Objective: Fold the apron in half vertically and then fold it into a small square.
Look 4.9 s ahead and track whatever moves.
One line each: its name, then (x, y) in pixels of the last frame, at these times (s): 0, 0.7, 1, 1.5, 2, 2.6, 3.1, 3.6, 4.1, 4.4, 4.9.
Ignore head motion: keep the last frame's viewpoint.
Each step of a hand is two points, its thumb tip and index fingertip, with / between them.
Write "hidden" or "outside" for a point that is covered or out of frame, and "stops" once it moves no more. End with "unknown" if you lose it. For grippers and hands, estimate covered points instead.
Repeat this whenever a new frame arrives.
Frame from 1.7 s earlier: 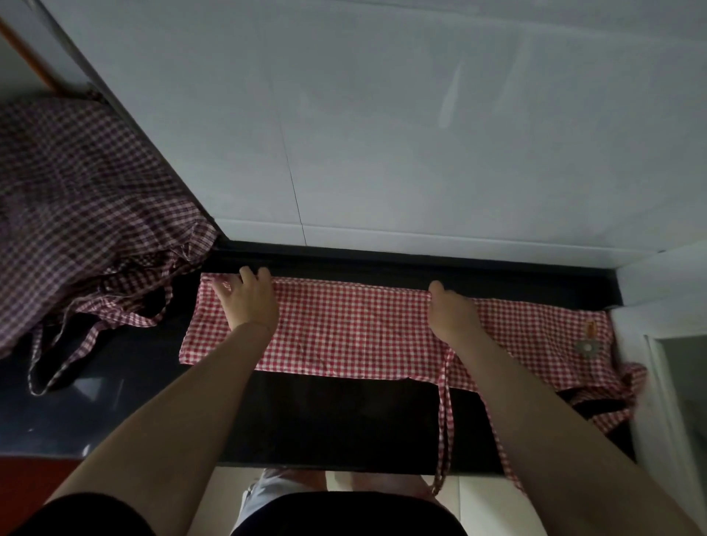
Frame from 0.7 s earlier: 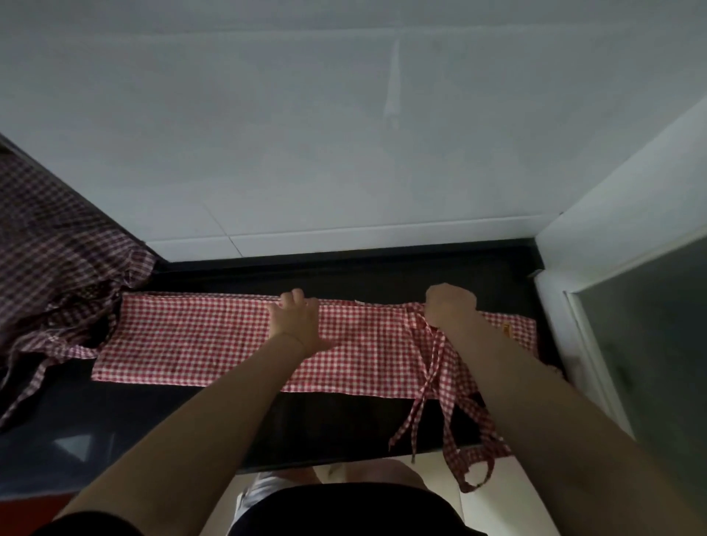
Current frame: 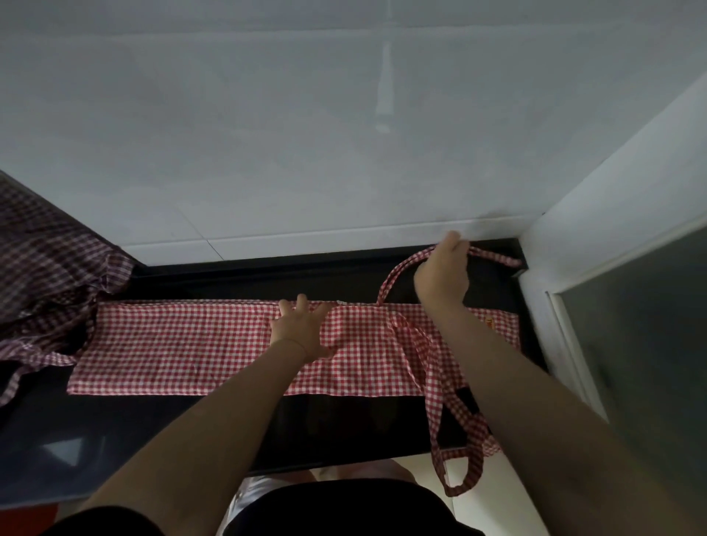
red and white checked apron: (320, 354) (329, 364) (330, 364) (330, 363) (331, 362) (321, 358) (344, 344) (310, 347) (265, 358) (265, 357) (277, 358)
left hand: (336, 353)/(329, 300) (309, 330)/(307, 314) (316, 327)/(315, 324) (311, 320)/(310, 312) (312, 315)/(309, 310) (306, 347)/(288, 311) (249, 349)/(243, 319) (149, 365)/(124, 337) (152, 354)/(139, 332) (251, 354)/(246, 317) (386, 368)/(341, 323)
right hand: (435, 261)/(446, 237) (362, 329)/(364, 314) (364, 320)/(363, 306) (362, 324)/(363, 313) (358, 315)/(365, 312) (332, 354)/(347, 327) (310, 335)/(325, 307) (189, 377)/(206, 338) (231, 367)/(233, 332) (321, 349)/(322, 334) (444, 353)/(446, 345)

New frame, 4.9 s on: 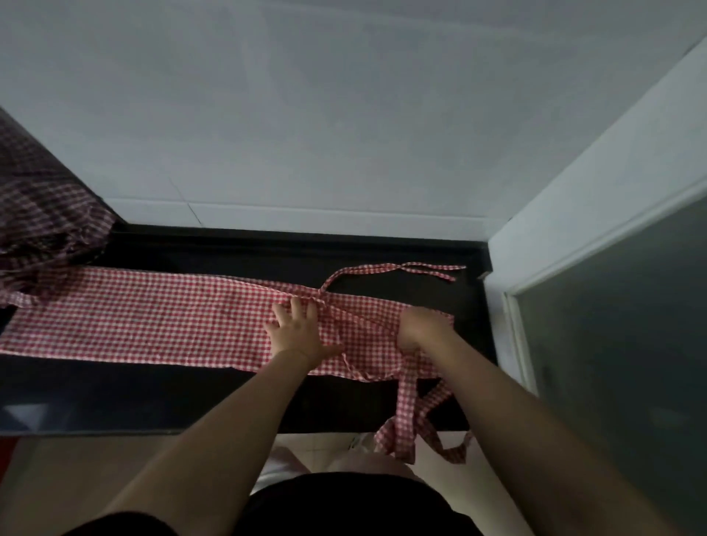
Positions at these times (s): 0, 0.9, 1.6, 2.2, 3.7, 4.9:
red and white checked apron: (241, 324) (225, 327) (233, 323) (228, 324) (235, 326) (246, 324)
left hand: (344, 346)/(308, 301) (348, 328)/(301, 290) (368, 333)/(333, 299) (379, 361)/(368, 309) (360, 338)/(337, 315) (383, 339)/(375, 291)
right hand: (401, 338)/(405, 333) (431, 322)/(437, 287) (422, 310)/(418, 308) (446, 351)/(453, 330) (491, 283)/(496, 282) (479, 300)/(488, 285)

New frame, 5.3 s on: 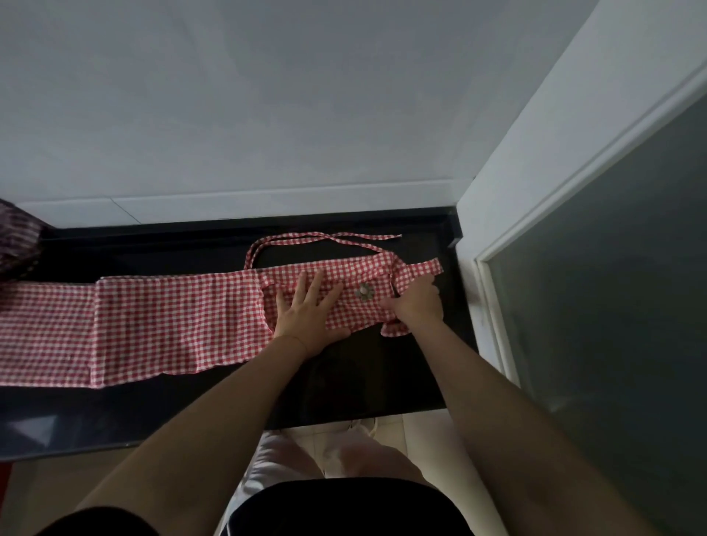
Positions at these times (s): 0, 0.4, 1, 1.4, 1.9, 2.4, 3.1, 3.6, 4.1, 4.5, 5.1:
red and white checked apron: (197, 323) (196, 325) (135, 333) (125, 336) (136, 331) (140, 333) (150, 335) (148, 335) (150, 335) (168, 332) (184, 324)
left hand: (350, 329)/(339, 278) (362, 301)/(340, 266) (264, 253)/(282, 267) (245, 305)/(250, 309) (160, 315)/(166, 315) (224, 279)/(223, 296) (243, 319)/(241, 310) (307, 346)/(305, 294) (298, 348)/(295, 305) (252, 333)/(259, 307) (307, 326)/(307, 290)
right hand: (382, 300)/(419, 282) (385, 287)/(391, 278) (256, 306)/(283, 269) (240, 302)/(241, 310) (280, 325)/(284, 313) (303, 327)/(313, 315) (311, 294)/(312, 277) (340, 305)/(357, 306) (320, 299)/(325, 292) (304, 322)/(321, 291) (308, 317)/(327, 284)

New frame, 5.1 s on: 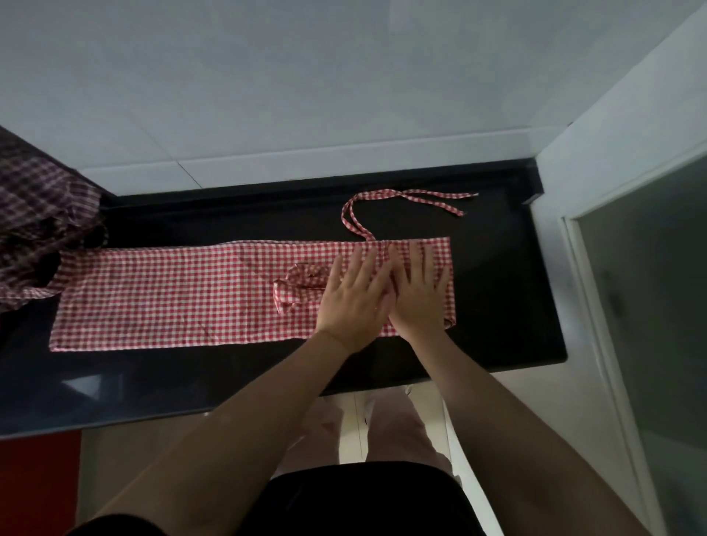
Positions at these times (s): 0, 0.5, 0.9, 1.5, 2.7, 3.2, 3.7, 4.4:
red and white checked apron: (263, 293) (303, 287) (330, 290) (327, 286) (316, 290) (246, 293) (366, 283) (346, 271)
left hand: (393, 292)/(387, 255) (353, 282)/(347, 250) (382, 277)/(372, 245) (202, 296)/(166, 267) (158, 252)/(179, 261) (108, 214)/(138, 223) (354, 261)/(340, 232) (302, 232)/(275, 209)
right hand: (381, 282)/(399, 248) (426, 267)/(434, 239) (450, 245)/(454, 226) (252, 298)/(255, 268) (211, 274)/(219, 271) (173, 237)/(166, 247) (443, 252)/(441, 266) (388, 234)/(373, 238)

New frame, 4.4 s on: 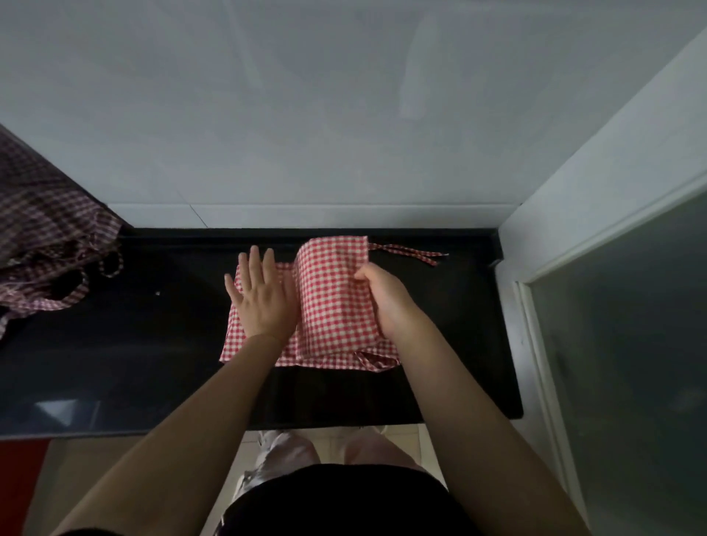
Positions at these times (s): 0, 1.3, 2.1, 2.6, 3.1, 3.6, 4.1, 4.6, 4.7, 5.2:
red and white checked apron: (318, 309) (345, 321) (369, 316) (367, 315) (363, 310) (359, 312) (359, 312) (359, 312) (358, 311) (361, 306)
left hand: (284, 272)/(265, 251) (302, 304)/(293, 274) (308, 276)/(304, 264) (319, 305)/(302, 313) (285, 297)/(279, 279) (336, 310)/(318, 273) (335, 309)/(312, 273) (335, 321)/(328, 287) (327, 317)/(325, 286) (343, 359)/(344, 308)
right hand: (356, 281)/(344, 283) (382, 309)/(403, 282) (393, 308)/(415, 281) (388, 309)/(416, 281) (395, 315)/(415, 287) (397, 315)/(409, 285) (406, 315)/(420, 287) (386, 335)/(398, 296) (388, 331)/(401, 293) (368, 337)/(364, 327)

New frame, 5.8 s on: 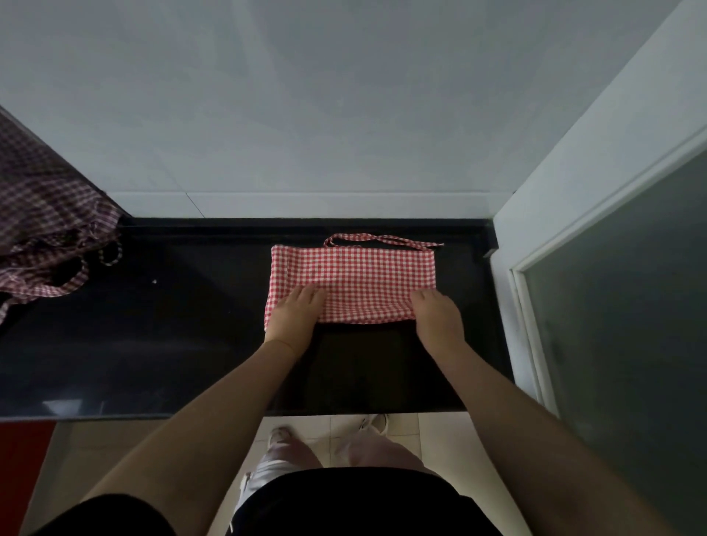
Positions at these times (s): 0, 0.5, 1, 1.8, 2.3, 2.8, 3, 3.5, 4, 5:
red and white checked apron: (353, 286) (335, 291) (334, 328) (342, 316) (343, 313) (345, 312) (350, 307) (351, 293) (314, 297) (315, 296)
left hand: (313, 319)/(324, 285) (265, 271)/(267, 272) (270, 285)/(276, 287) (323, 310)/(315, 279) (344, 324)/(339, 286) (348, 336)/(348, 292) (351, 337)/(352, 284) (360, 314)/(352, 261) (282, 309)/(285, 281) (307, 282)/(307, 256)
right hand: (412, 306)/(409, 301) (416, 252)/(408, 257) (408, 299)/(405, 304) (383, 314)/(403, 286) (405, 299)/(426, 278) (404, 299)/(419, 303) (404, 289)/(421, 283) (366, 268)/(369, 260) (273, 296)/(286, 287) (322, 283)/(339, 259)

